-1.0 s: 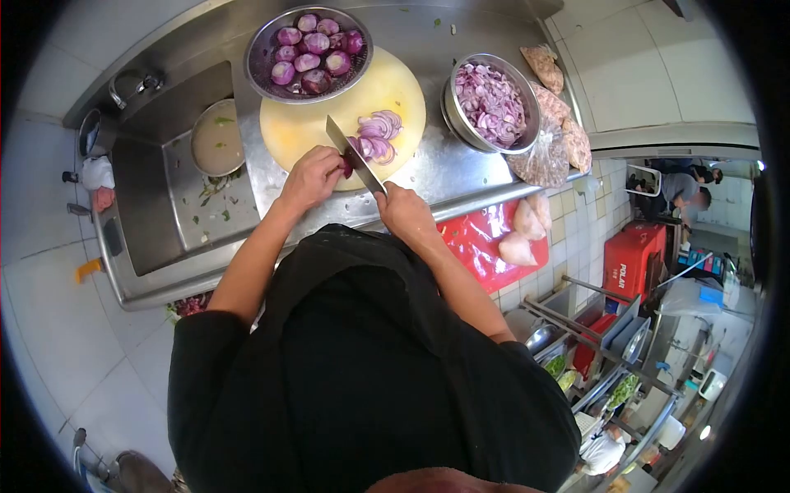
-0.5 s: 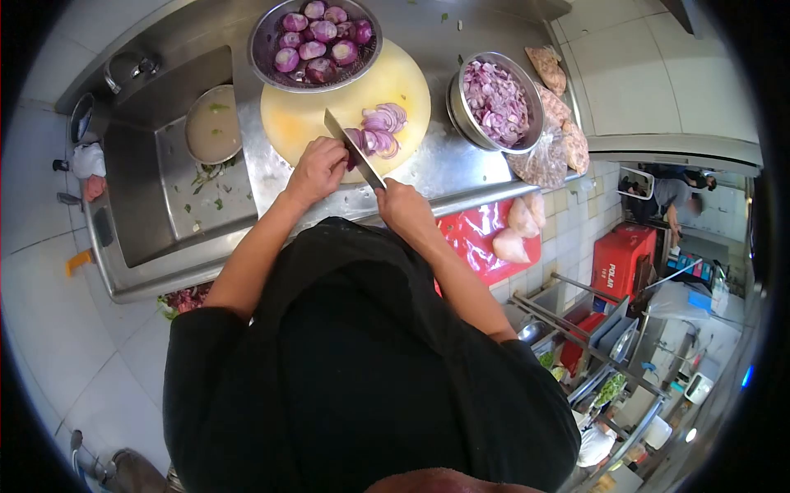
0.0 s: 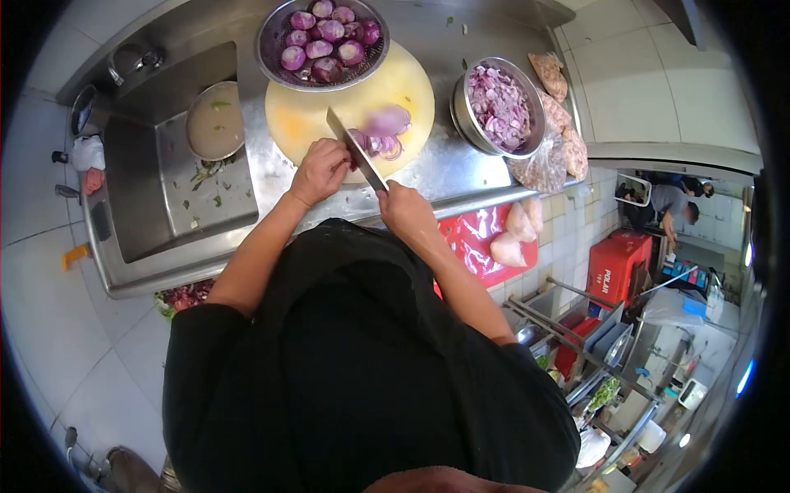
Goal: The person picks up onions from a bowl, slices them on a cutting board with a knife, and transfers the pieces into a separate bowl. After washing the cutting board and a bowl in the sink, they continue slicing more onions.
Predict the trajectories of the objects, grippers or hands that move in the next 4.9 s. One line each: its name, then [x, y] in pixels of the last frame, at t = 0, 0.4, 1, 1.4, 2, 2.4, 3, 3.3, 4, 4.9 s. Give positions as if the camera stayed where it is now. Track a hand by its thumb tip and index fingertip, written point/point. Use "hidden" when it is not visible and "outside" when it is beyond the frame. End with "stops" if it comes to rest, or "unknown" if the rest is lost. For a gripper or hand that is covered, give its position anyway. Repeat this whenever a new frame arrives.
kitchen knife: [358, 152] [354, 149] [351, 150] [365, 141] [358, 171] [382, 143] [363, 151] [363, 147] [375, 146] [361, 154]
left hand: [346, 165]/[346, 160] [345, 164]/[346, 159] [346, 163]/[346, 158] [354, 149]/[355, 142] [390, 141]/[381, 124] [350, 166]/[349, 147] [347, 166]/[351, 156] [345, 166]/[349, 155] [345, 162]/[343, 146] [348, 165]/[348, 158]
right hand: [380, 193]/[389, 196] [378, 188]/[387, 191] [373, 188]/[383, 189] [385, 182]/[394, 186] [379, 201]/[383, 201] [398, 182]/[404, 183] [386, 193]/[393, 194] [384, 191]/[393, 195] [392, 182]/[401, 184] [386, 196]/[392, 199]

